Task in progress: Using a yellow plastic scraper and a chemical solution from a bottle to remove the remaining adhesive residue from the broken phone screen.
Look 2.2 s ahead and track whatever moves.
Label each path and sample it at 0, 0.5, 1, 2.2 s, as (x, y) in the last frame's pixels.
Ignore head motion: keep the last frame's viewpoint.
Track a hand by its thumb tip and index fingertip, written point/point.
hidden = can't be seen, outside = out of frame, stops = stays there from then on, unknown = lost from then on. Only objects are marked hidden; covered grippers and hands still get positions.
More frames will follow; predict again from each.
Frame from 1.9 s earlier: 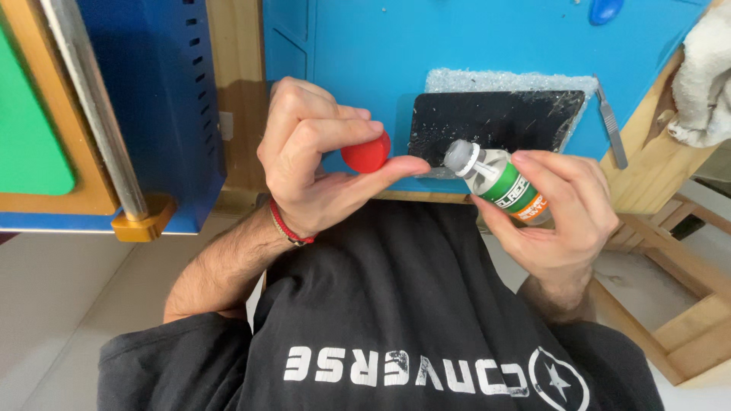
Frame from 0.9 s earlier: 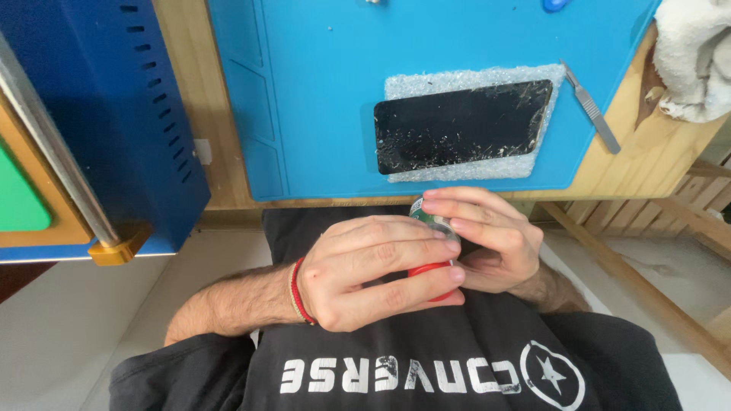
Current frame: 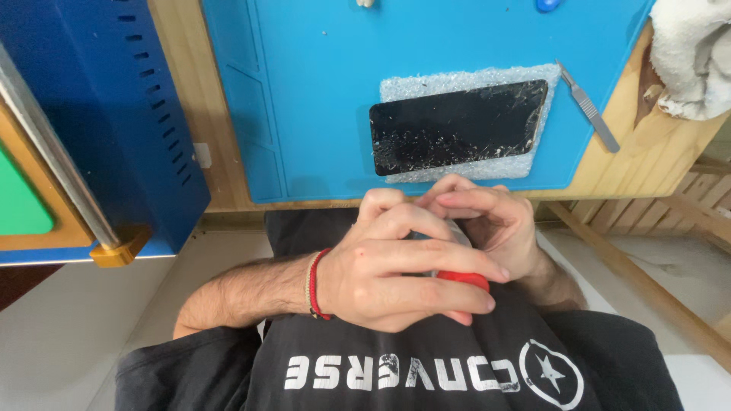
small clear bottle with green and orange label: (453, 234) (460, 250) hidden (451, 212)
red bottle cap: (464, 284) (504, 303) (447, 237) (427, 204)
left hand: (474, 307)/(490, 303) (484, 306)/(504, 288) (451, 249)/(456, 207) (433, 234)/(442, 180)
right hand: (451, 265)/(440, 205) (440, 235)/(442, 229) (447, 257)/(460, 174) (430, 255)/(456, 167)

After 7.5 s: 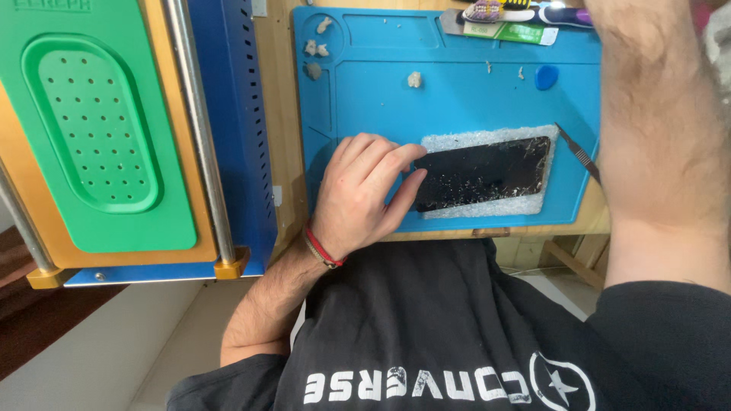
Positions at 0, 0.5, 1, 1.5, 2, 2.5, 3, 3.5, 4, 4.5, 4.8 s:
broken black phone screen: (480, 174) (480, 174) (480, 174) (480, 174) (480, 150) (494, 140) (493, 139) (495, 139) (497, 148) stops
yellow plastic scraper: hidden (531, 115) (502, 227) (581, 207) (594, 171) (503, 211) (473, 230) (469, 235) (555, 201) (520, 160) (517, 158)
left hand: (420, 171)/(425, 150) (416, 170)/(414, 161) (490, 222)/(491, 220) (473, 234)/(438, 189) (461, 195)/(428, 132) (469, 192)/(434, 138) (469, 194)/(434, 137) (467, 191)/(435, 137) (461, 188)/(443, 135) (463, 189)/(451, 128) (459, 186)/(451, 129)

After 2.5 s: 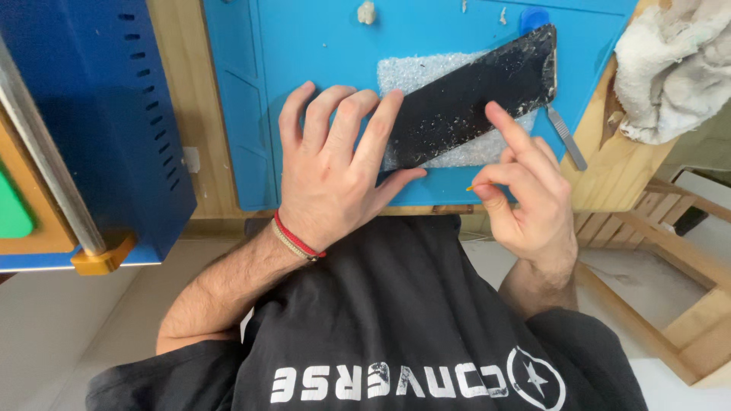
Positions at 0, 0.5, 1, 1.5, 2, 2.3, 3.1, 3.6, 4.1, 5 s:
yellow plastic scraper: (472, 188) (436, 208) (432, 213) (531, 179) (497, 128) (494, 126) (499, 102) (508, 99) (475, 113) (426, 227)
left hand: (432, 166)/(393, 94) (432, 168)/(394, 92) (429, 165)/(395, 92) (426, 159)/(405, 90) (427, 161)/(417, 82) (423, 156)/(416, 83) (437, 149)/(410, 93) (436, 154)/(410, 93) (435, 161)/(410, 92) (433, 164)/(408, 92)
right hand: (483, 177)/(479, 185) (445, 193)/(450, 199) (441, 196)/(442, 205) (552, 161)/(526, 172) (522, 103)/(490, 109) (525, 111)/(489, 110) (485, 104)/(478, 112) (500, 93)/(484, 105) (480, 102)/(468, 110) (527, 107)/(512, 115)

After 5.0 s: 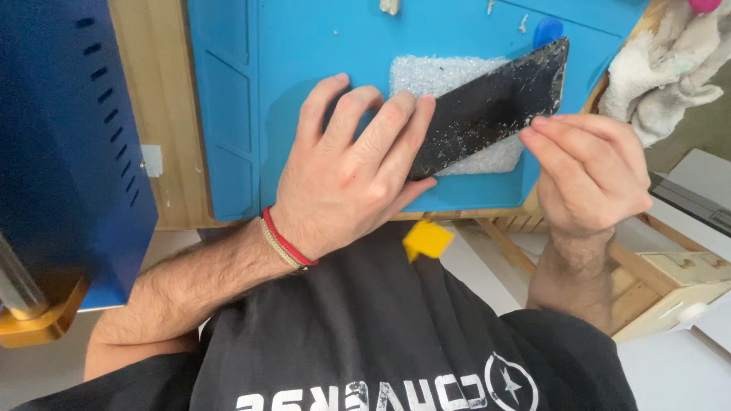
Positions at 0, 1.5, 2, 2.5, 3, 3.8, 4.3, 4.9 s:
broken black phone screen: (480, 112) (494, 116) (494, 116) (494, 116) (488, 119) (484, 118) stops
yellow plastic scraper: (426, 240) (434, 233) (490, 205) (503, 218) (515, 112) (502, 114) (502, 110) (504, 106)
left hand: (435, 173)/(426, 98) (449, 240)/(445, 230) (480, 233)/(482, 203) (478, 226)/(482, 223) (451, 188)/(439, 101) (441, 186)/(435, 101) (439, 178)/(434, 101) (436, 181)/(434, 101)
right hand: (542, 125)/(522, 130) (441, 238)/(439, 240) (471, 214)/(496, 206) (471, 249)/(484, 225) (510, 105)/(495, 111) (479, 120)/(477, 129) (497, 117)/(485, 124) (486, 113)/(480, 121)

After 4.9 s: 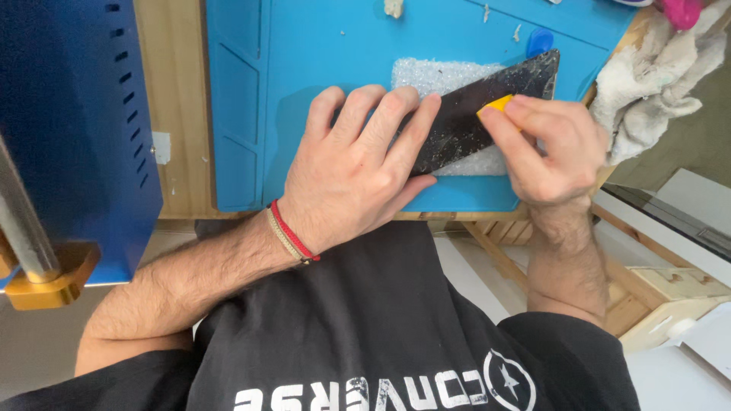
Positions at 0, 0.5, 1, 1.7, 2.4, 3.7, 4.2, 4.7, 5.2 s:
yellow plastic scraper: (497, 107) (449, 138) (442, 146) (487, 112) (449, 148) (439, 151) (458, 131) (458, 130) (484, 122)
left hand: (431, 180)/(431, 99) (433, 174)/(430, 99) (435, 167)/(428, 99) (432, 179)/(429, 99) (431, 178)/(430, 100) (433, 161)/(429, 100) (435, 170)/(429, 100) (431, 176)/(429, 100) (432, 177)/(432, 100)
right hand: (480, 115)/(474, 122) (449, 132)/(449, 136) (449, 143)/(442, 148) (476, 115)/(470, 122) (450, 153)/(448, 148) (441, 151)/(435, 152) (458, 142)/(450, 143) (445, 139)/(442, 143) (483, 130)/(471, 132)

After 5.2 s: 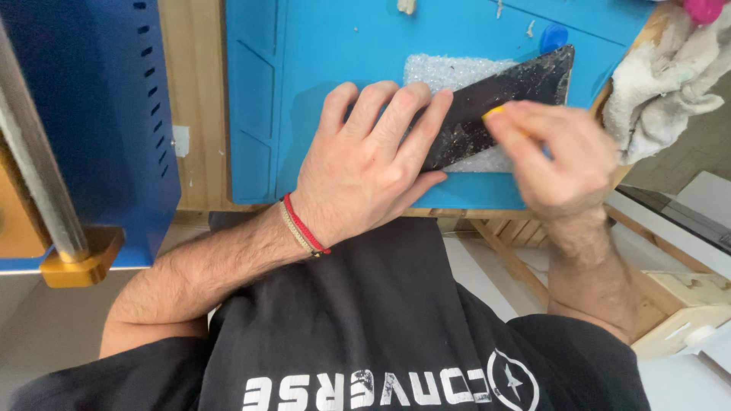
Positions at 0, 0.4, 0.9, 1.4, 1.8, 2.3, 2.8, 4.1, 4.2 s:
yellow plastic scraper: (497, 114) (468, 135) (509, 113) (512, 112) (464, 149) (464, 147) (487, 134) (521, 122) (472, 149)
right hand: (495, 122)/(484, 125) (475, 134)/(470, 138) (488, 125)/(487, 129) (503, 114)/(501, 121) (469, 153)/(471, 151) (474, 145)/(473, 148) (481, 146)/(482, 148) (508, 126)/(507, 134) (483, 145)/(482, 152)

